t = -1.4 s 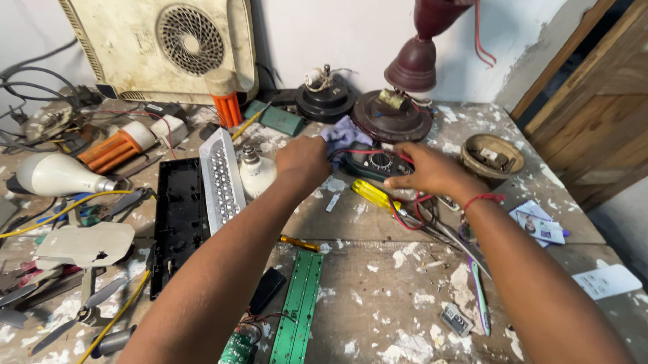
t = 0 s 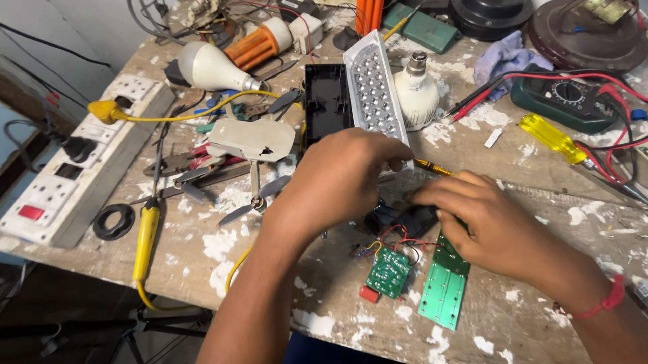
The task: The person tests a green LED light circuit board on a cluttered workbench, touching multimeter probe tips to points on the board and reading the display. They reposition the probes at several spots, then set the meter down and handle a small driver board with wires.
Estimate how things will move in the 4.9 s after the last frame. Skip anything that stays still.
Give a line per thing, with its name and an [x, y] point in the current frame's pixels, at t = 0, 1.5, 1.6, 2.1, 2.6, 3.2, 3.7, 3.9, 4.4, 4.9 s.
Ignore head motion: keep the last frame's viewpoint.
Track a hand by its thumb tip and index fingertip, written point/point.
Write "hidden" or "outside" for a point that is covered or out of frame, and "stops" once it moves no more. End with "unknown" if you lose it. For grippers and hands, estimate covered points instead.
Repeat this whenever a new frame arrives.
small driver board with red capacitor and wires: [388, 273] [388, 273] [388, 273] [388, 273] [388, 273] [391, 262] [431, 238] [442, 233] [443, 220] [430, 215]
black rectangular battery: [417, 219] [429, 213] [431, 211] [425, 206] [420, 209] [429, 199] stops
left hand: [380, 173]/[407, 155] [358, 226]/[399, 181] [359, 226]/[399, 178] [361, 218]/[394, 183] [356, 221]/[392, 183] [369, 196]/[366, 142] [402, 250]/[406, 209] [411, 235]/[426, 190] [413, 216]/[427, 179] [401, 211]/[419, 163]
right hand: [442, 217]/[418, 199] [461, 217]/[429, 192] [458, 215]/[431, 191] [449, 211]/[433, 192] [441, 220]/[420, 192] [396, 295]/[396, 233] [453, 268]/[426, 223] [469, 251]/[431, 214] [470, 225]/[435, 220] [454, 214]/[436, 206]

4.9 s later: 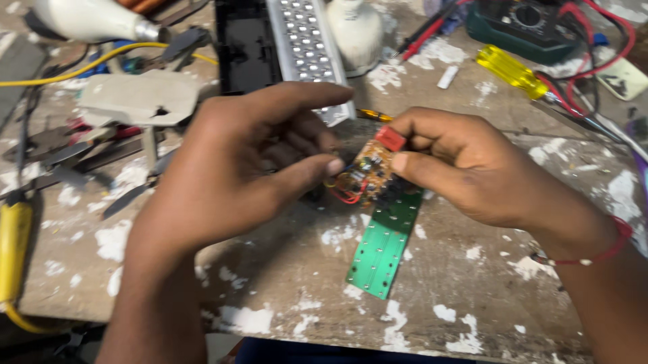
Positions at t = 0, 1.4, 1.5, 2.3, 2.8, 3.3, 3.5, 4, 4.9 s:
small driver board with red capacitor and wires: [375, 169] [386, 166] [387, 165] [388, 178] [381, 173] [382, 186] [384, 189] [388, 187] [383, 171]
left hand: [328, 166]/[343, 97] [329, 188]/[346, 137] [335, 184]/[345, 136] [367, 191]/[357, 163] [355, 179]/[358, 151] [356, 191]/[365, 163] [361, 192]/[366, 166] [367, 191]/[377, 158] [365, 177]/[355, 132]
right hand: [399, 164]/[380, 157] [411, 158]/[392, 150] [410, 159]/[391, 154] [414, 173]/[394, 168] [412, 186]/[395, 145] [411, 178]/[386, 156] [412, 180]/[390, 159] [418, 177]/[396, 143] [400, 150]/[386, 126]

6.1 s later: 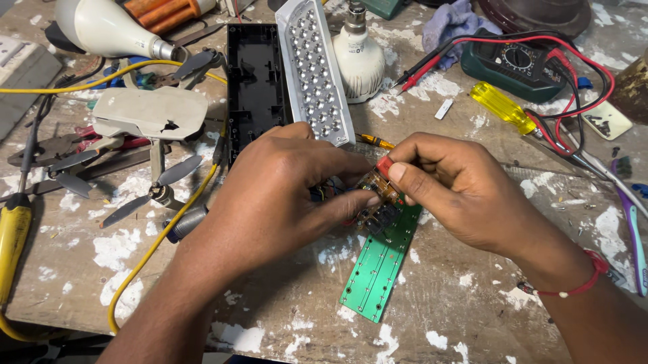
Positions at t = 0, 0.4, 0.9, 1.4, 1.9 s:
small driver board with red capacitor and wires: [381, 195] [385, 193] [382, 181] [369, 216] [368, 226]
left hand: [365, 204]/[365, 171] [364, 202]/[362, 174] [346, 162]/[349, 138] [338, 145]/[330, 125] [335, 145]/[326, 129]
right hand: [393, 174]/[385, 181] [394, 171]/[390, 185] [410, 151]/[399, 166] [388, 203]/[377, 200] [407, 200]/[394, 188]

